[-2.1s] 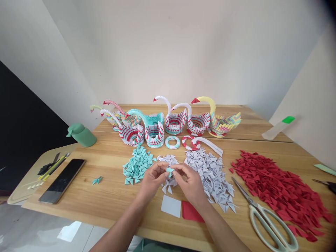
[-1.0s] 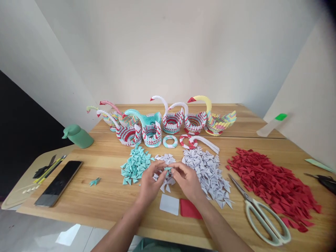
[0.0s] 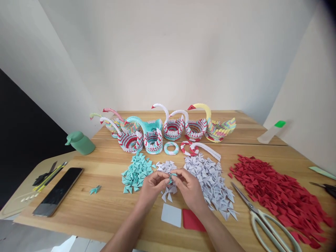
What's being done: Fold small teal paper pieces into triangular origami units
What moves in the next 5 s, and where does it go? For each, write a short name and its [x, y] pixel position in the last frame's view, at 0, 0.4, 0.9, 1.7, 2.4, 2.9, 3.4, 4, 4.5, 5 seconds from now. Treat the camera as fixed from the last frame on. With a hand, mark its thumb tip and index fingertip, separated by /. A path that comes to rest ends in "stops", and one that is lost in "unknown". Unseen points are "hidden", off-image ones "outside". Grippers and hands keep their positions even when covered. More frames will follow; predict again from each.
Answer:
right hand: [174, 176]/[170, 175] [173, 175]/[170, 178] [173, 176]/[170, 179] [172, 176]/[170, 180] [173, 177]/[169, 178] [177, 173]/[172, 173] [185, 242]/outside [173, 179]/[170, 178] [173, 181]/[173, 186] [171, 180]/[176, 188]

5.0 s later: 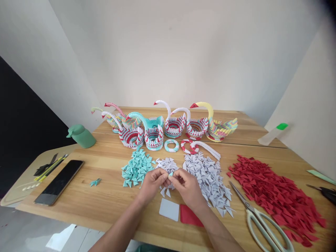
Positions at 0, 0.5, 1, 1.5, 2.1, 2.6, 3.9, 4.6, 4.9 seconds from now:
right hand: [171, 176]/[175, 184] [171, 176]/[170, 180] [172, 177]/[171, 171] [174, 176]/[171, 176] [174, 175]/[172, 175] [174, 173]/[169, 171] stops

